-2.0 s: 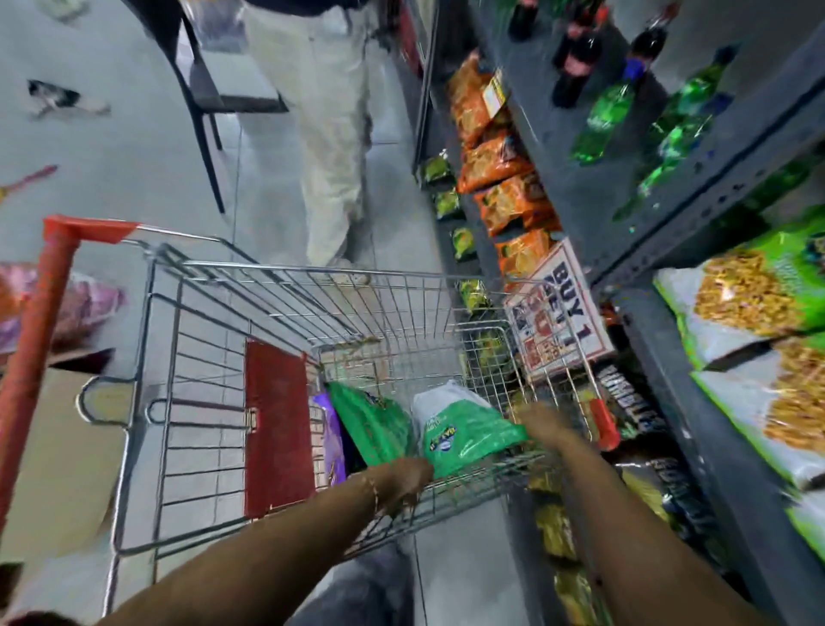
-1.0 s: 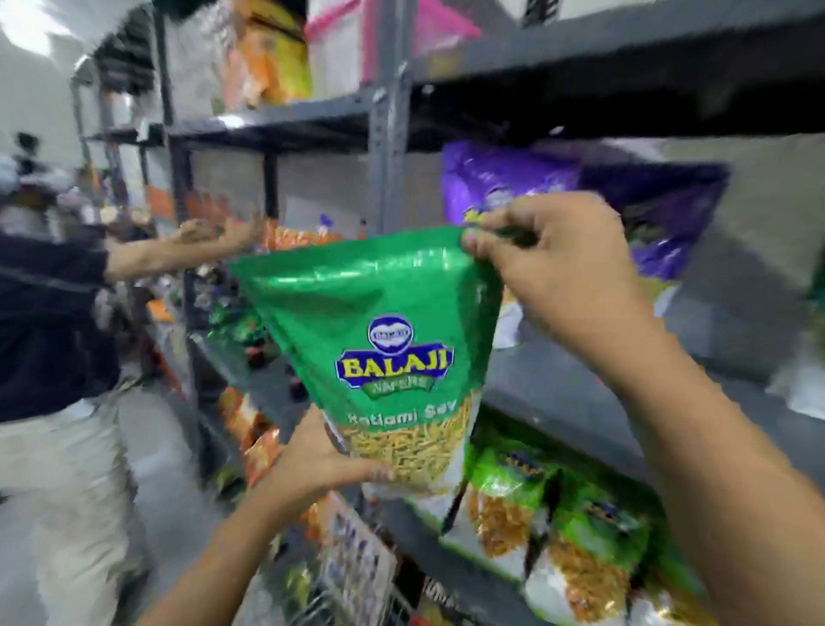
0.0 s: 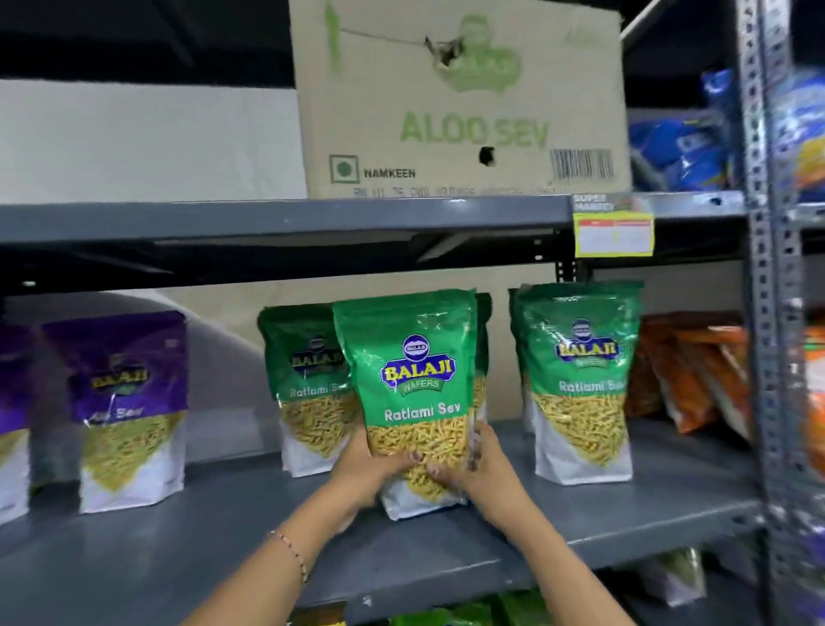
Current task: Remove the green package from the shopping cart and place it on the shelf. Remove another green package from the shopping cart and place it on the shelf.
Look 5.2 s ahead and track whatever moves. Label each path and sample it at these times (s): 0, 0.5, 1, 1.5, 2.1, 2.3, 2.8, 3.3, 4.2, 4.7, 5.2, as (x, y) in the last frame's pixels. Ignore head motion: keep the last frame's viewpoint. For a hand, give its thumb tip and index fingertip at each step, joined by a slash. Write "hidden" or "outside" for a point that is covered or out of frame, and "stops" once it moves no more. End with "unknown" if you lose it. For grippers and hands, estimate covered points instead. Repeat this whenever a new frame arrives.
green Balaji Ratlami Sev package: (412, 398) (423, 392) (430, 391) stops
green Balaji Ratlami Sev package: hidden hidden hidden hidden hidden hidden hidden (135, 440) (277, 415) stops
left hand: (426, 458)/(394, 424) (438, 445)/(403, 409) (223, 564)/(205, 514) unknown
right hand: (424, 473)/(457, 424) (437, 474)/(462, 434) (419, 477)/(424, 445) unknown

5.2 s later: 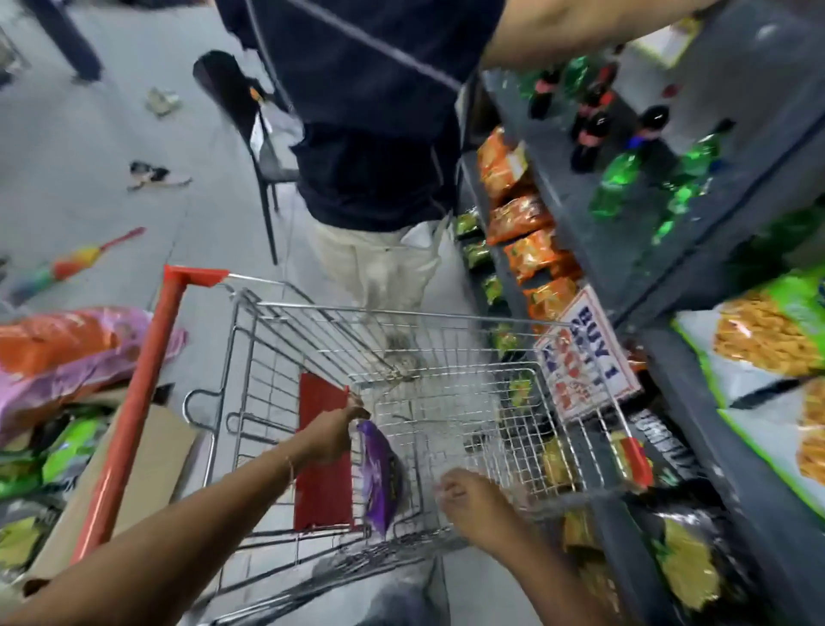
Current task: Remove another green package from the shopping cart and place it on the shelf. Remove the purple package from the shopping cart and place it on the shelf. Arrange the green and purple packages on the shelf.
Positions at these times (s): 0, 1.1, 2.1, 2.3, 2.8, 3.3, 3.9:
purple Balaji Aloo Sev package: (378, 475) (633, 290) hidden hidden hidden hidden hidden
left hand: (345, 439)/(363, 417) outside outside unknown
right hand: (442, 503)/(436, 498) (539, 410)/(622, 310) unknown

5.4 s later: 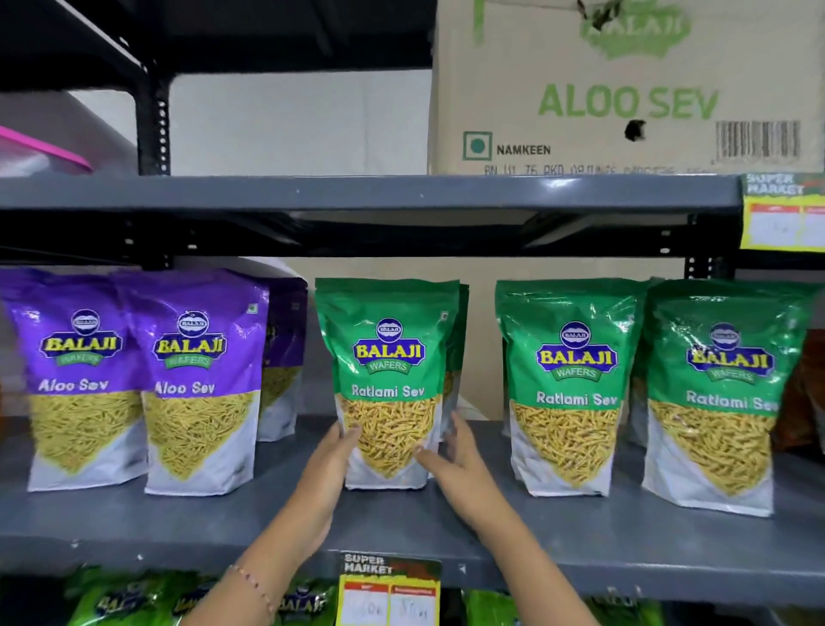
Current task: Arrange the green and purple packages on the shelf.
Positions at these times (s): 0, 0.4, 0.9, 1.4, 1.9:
green Balaji Ratlami Sev package: (388, 381) (409, 382) (414, 381) (407, 382) (407, 382)
purple Balaji Aloo Sev package: (197, 381) (197, 381) (197, 381) (204, 380) (231, 378)
left hand: (367, 426)/(367, 413) (389, 439)/(384, 411) (372, 440)/(346, 407) (155, 449)/(161, 436) (193, 455)/(180, 432)
right hand: (410, 451)/(440, 410) (428, 454)/(450, 417) (446, 445)/(459, 418) (209, 470)/(258, 425) (207, 475)/(261, 419)

